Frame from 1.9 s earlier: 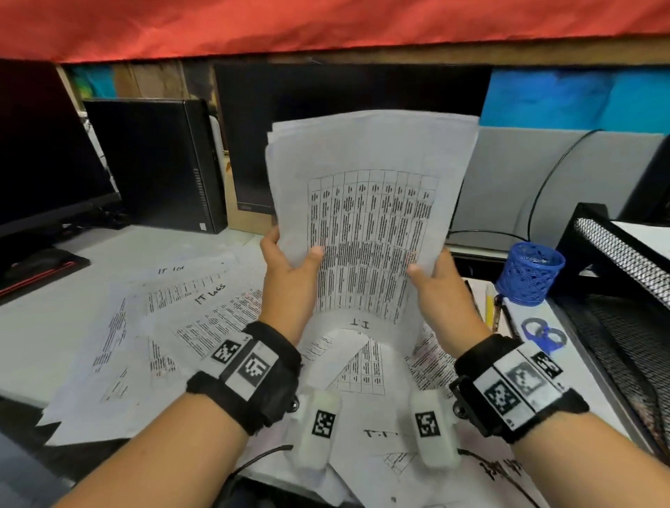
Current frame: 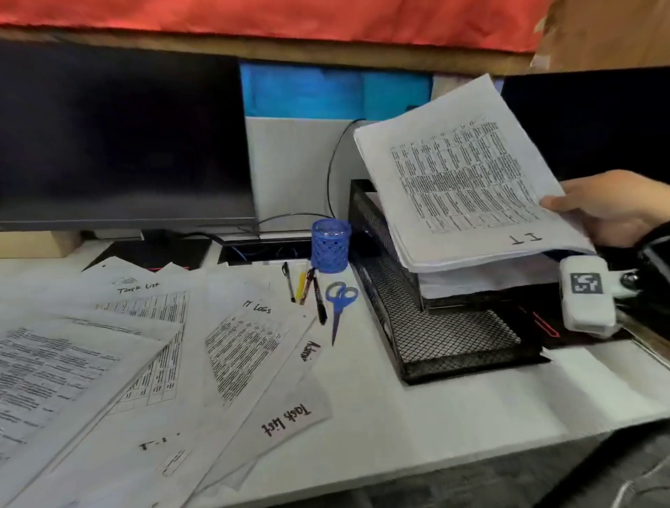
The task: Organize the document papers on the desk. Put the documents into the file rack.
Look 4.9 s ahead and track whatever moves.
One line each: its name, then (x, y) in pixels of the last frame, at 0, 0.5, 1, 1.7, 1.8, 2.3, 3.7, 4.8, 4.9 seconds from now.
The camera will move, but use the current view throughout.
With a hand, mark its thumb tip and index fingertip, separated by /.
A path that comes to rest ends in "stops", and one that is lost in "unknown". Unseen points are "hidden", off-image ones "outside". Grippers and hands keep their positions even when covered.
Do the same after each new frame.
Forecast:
paper stack marked IT Logs: (47, 382) (47, 382) (47, 382) (47, 382) (47, 382) (47, 382) (1, 416) (5, 425) (3, 423)

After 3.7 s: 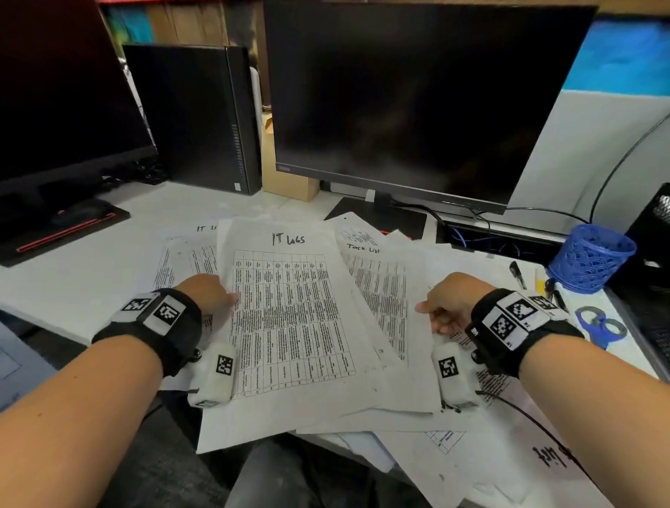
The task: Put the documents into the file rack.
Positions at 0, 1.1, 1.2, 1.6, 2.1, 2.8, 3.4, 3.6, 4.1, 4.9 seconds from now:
paper stack marked IT Logs: (288, 319) (295, 338) (295, 337) (296, 335) (328, 270) (365, 299) (390, 307) (420, 308) (424, 324) (418, 323)
printed sheets marked IT Logs: hidden hidden hidden hidden (232, 263) (232, 263) (232, 263) (250, 278) (258, 277) (248, 258)
left hand: (237, 286)/(216, 293) (244, 279)/(243, 280) (243, 280)/(244, 281) (244, 279)/(245, 280) (270, 244)/(277, 245) (324, 236)/(332, 234) (322, 252)/(325, 267) (236, 281)/(206, 283) (222, 297)/(194, 283) (210, 278)/(189, 284)
right hand: (420, 312)/(430, 317) (402, 273)/(417, 282) (402, 273)/(422, 279) (399, 277)/(421, 276) (458, 274)/(451, 263) (487, 225)/(467, 219) (451, 291)/(452, 287) (477, 289)/(485, 297) (469, 316)/(480, 314) (471, 308)/(486, 308)

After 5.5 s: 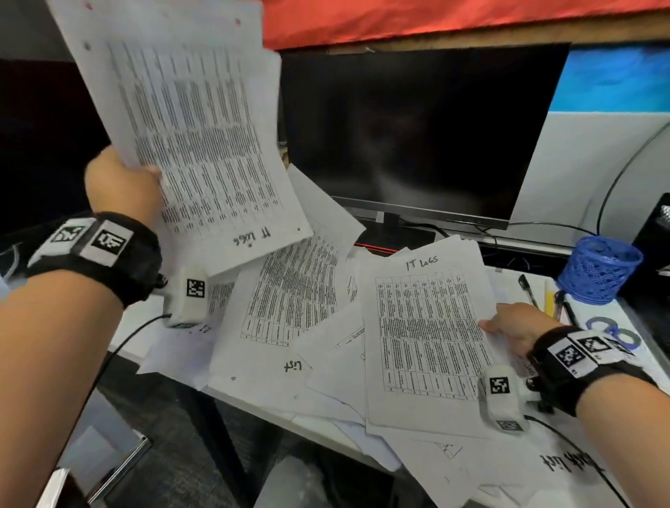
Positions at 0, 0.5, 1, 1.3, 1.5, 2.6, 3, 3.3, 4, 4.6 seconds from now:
paper stack marked IT Logs: (427, 335) (452, 308) (390, 290) (431, 316) (426, 326) (426, 294) (410, 258) (425, 244) (441, 246) (437, 231)
printed sheets marked IT Logs: (188, 136) (358, 223) hidden hidden hidden hidden hidden hidden hidden hidden
printed sheets marked Task List: (293, 288) (293, 288) (293, 288) (295, 303) (294, 305) (316, 160) hidden hidden hidden hidden
left hand: (154, 164)/(142, 154) (307, 222)/(310, 209) (334, 272)/(333, 260) (268, 296)/(242, 301) (256, 294)/(228, 303) (243, 144)/(231, 164) (341, 235)/(330, 236) (352, 240)/(354, 227) (377, 229)/(360, 208) (369, 222)/(374, 207)
right hand: (479, 319)/(491, 320) (471, 292)/(460, 283) (444, 262)/(436, 263) (479, 294)/(482, 310) (467, 306)/(466, 315) (476, 280)/(469, 270) (473, 267)/(461, 251) (491, 248)/(493, 226) (546, 126)/(571, 56) (513, 260)/(502, 258)

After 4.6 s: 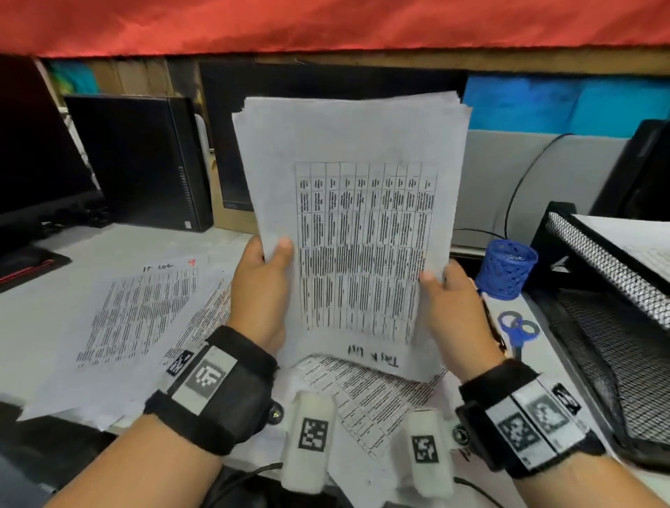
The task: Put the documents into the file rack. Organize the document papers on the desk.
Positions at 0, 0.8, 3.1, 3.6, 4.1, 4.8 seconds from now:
paper stack marked IT Logs: (356, 241) (373, 239) hidden (597, 235) stops
paper stack marked IT Logs and I.T: (366, 403) (366, 403) (366, 403) (366, 403) (366, 403) (310, 363)
left hand: (287, 235)/(292, 219) (312, 280)/(310, 274) unknown
right hand: (427, 266)/(416, 265) (431, 303)/(425, 282) unknown

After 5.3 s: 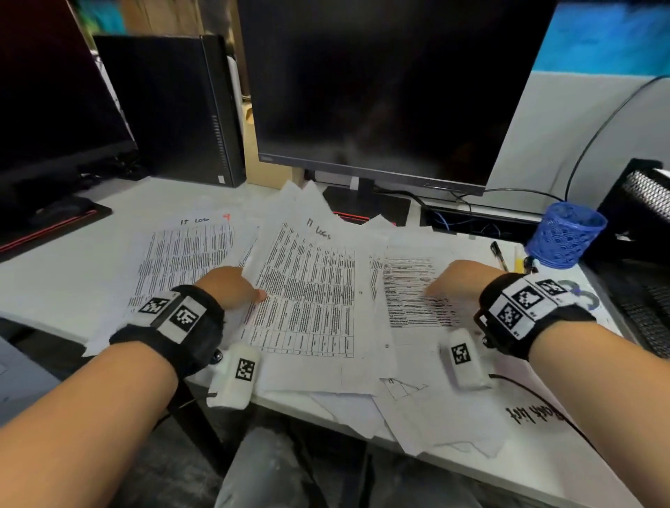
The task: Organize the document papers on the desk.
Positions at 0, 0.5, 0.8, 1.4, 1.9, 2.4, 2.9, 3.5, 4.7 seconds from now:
paper stack marked IT Logs and I.T: (306, 299) (303, 316) (309, 314) (316, 261) (343, 305) (338, 289) (338, 305) (301, 276) (324, 281)
printed sheets marked I.T: hidden hidden hidden hidden (447, 336) (447, 336) (447, 336) (447, 336) (444, 299)
left hand: (268, 293)/(247, 291) (260, 303)/(241, 294) (265, 309)/(248, 283) (263, 242)/(266, 222) (303, 260)/(309, 253) (293, 246)/(286, 243) (328, 256)/(313, 236) (265, 231)/(249, 236) (284, 259)/(266, 260)
right hand: (423, 290)/(435, 292) (431, 291)/(446, 287) (441, 272)/(458, 270) (530, 218)/(536, 220) (471, 218)/(469, 221) (430, 223)/(427, 229) (408, 221)/(400, 221) (411, 274)/(435, 284) (443, 295)/(465, 293)

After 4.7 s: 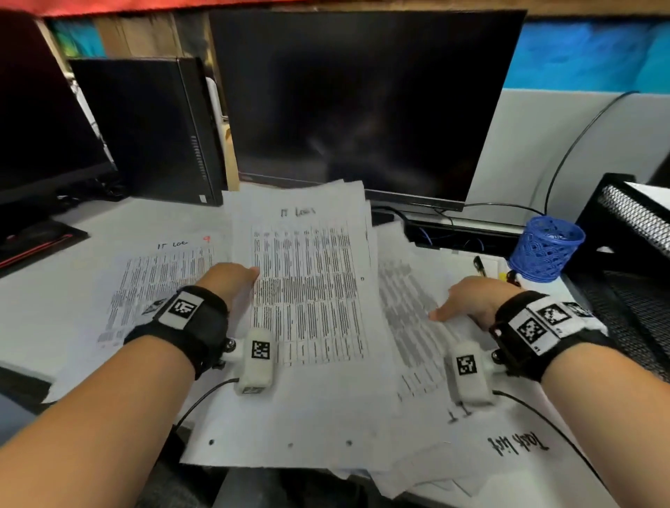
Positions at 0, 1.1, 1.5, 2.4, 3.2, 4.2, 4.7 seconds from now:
paper stack marked IT Logs and I.T: (304, 304) (302, 316) (284, 298) (391, 223) (380, 237) (403, 230) (453, 304)
printed sheets marked I.T: (414, 330) (510, 201) (400, 265) hidden hidden hidden hidden
left hand: (260, 283)/(244, 284) (258, 279)/(243, 282) (271, 257)/(263, 254) (315, 183)/(297, 153) (312, 213)/(305, 182) (333, 268)/(339, 255) (385, 330)/(398, 323)
right hand: (424, 316)/(447, 311) (562, 156)/(574, 155) (439, 260)/(441, 269) (456, 211)/(464, 191) (453, 211)/(460, 180) (468, 286)/(458, 263) (536, 354)/(517, 333)

